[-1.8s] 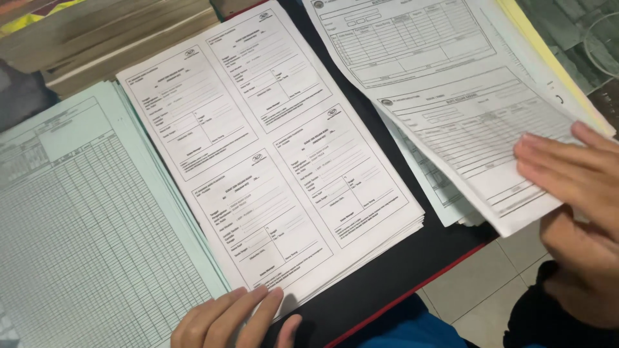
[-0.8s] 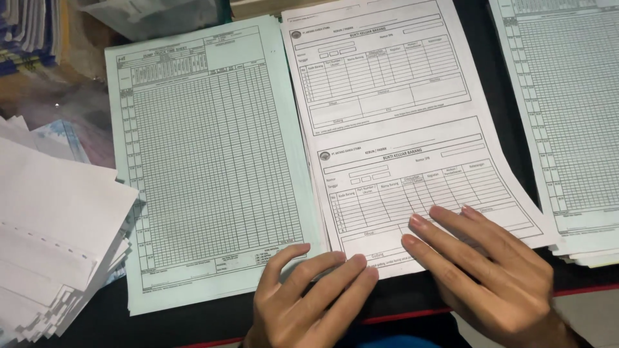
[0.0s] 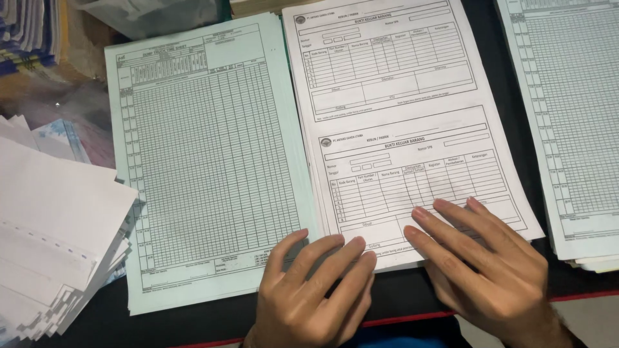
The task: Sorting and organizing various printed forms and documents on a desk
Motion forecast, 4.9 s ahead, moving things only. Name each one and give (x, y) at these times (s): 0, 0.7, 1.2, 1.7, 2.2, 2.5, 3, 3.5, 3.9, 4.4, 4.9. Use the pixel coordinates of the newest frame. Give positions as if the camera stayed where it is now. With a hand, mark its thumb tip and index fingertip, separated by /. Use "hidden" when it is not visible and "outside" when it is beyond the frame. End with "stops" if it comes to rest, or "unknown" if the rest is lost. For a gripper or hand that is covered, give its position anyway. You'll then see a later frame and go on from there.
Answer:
left hand: (368, 273)/(370, 259) (385, 278)/(371, 254) (395, 290)/(383, 250) (390, 297)/(380, 249) (388, 301)/(381, 249) (386, 300)/(381, 249) (388, 294)/(379, 244) (390, 294)/(384, 243) (390, 293)/(383, 246) (398, 299)/(382, 249) (398, 300)/(380, 249)
right hand: (427, 241)/(408, 229) (424, 258)/(400, 231) (410, 262)/(388, 221) (382, 171)/(368, 102) (358, 114)/(359, 31) (356, 107)/(360, 13) (400, 174)/(356, 64) (429, 197)/(361, 49) (424, 195)/(372, 51) (528, 200)/(592, 197) (597, 202)/(591, 198)

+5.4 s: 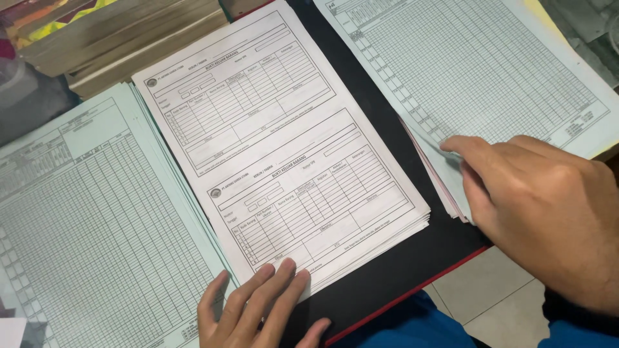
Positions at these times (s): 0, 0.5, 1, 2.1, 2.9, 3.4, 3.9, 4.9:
green grid time sheet: (464, 72) (419, 116) (257, 215) (90, 298) (89, 287) (96, 282) stops
left hand: (328, 314)/(302, 273) (322, 310)/(295, 273) (267, 317)/(250, 290) outside outside outside outside outside
right hand: (467, 164)/(451, 149) (427, 207)/(398, 203) outside/(259, 332) outside outside outside (312, 287)/(270, 274) outside/(53, 320)

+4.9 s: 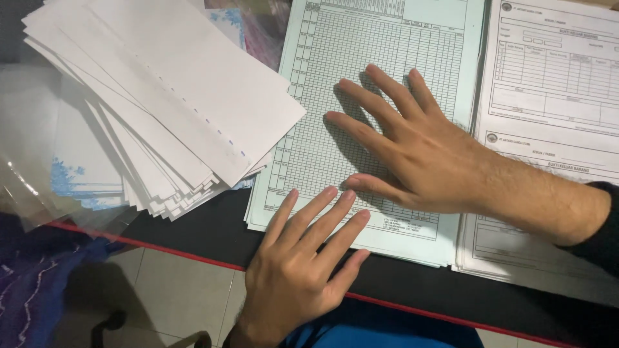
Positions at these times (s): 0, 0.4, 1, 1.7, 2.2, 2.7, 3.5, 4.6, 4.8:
left hand: (366, 247)/(367, 213) (366, 247)/(366, 212) (364, 246)/(365, 210) (365, 251)/(363, 216) (366, 245)/(364, 216) (366, 244)/(365, 215) (370, 240)/(368, 212) (372, 247)/(370, 212) (334, 250)/(328, 211)
right hand: (349, 187)/(329, 114) (343, 179)/(316, 103) (344, 177)/(313, 100) (358, 81)/(340, 12) (342, 171)/(315, 84) unknown

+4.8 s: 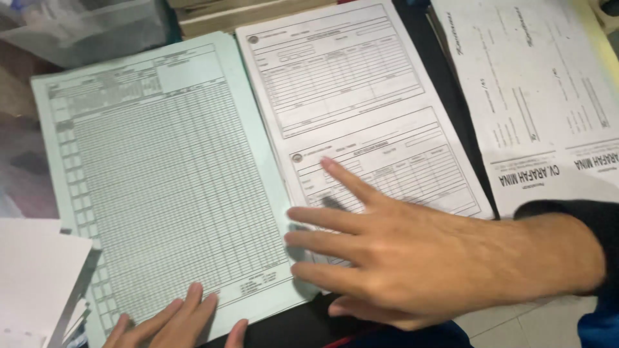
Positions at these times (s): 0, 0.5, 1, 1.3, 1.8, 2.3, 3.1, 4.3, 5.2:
white CV. Arafah Mina receipt sheet: (532, 87) (532, 87) (551, 78) (497, 93) (385, 175) (333, 178) (373, 172) (376, 140) (365, 134)
right hand: (333, 316)/(301, 273) (491, 227)/(508, 144) (587, 225)/(540, 173) (548, 246)/(513, 216) (501, 308)/(498, 302) (480, 221)/(480, 181) (489, 333)/(448, 265) (467, 194)/(479, 205) (495, 229)/(472, 213)

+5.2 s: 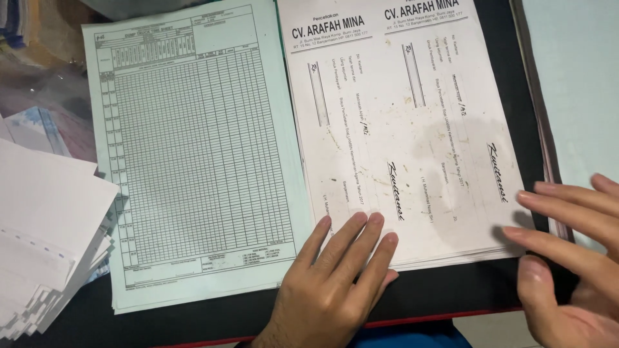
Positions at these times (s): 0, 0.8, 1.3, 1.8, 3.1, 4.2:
green grid time sheet: (578, 92) (578, 92) (578, 92) (578, 92) (578, 92) outside
right hand: (529, 253)/(504, 230) (370, 154)/(348, 92) (345, 91)/(349, 8) (344, 82)/(350, 0) (550, 151)/(594, 99) (610, 148)/(605, 138)

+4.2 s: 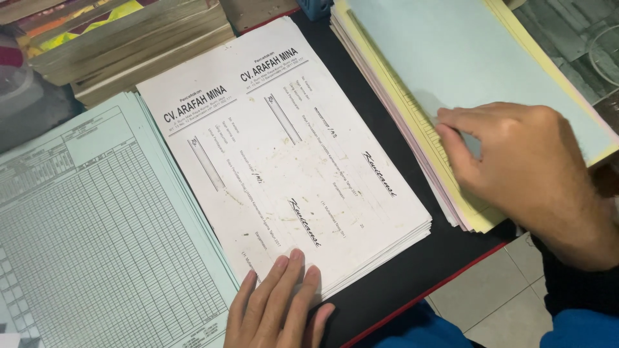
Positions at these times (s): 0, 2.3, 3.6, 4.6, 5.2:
green grid time sheet: (464, 68) (236, 230) (32, 333) (54, 298) (85, 270)
left hand: (334, 300)/(315, 271) outside outside outside outside
right hand: (444, 130)/(440, 123) (358, 248)/(374, 294) (258, 303)/(223, 305) (247, 314)/(219, 327) (279, 304)/(264, 315)

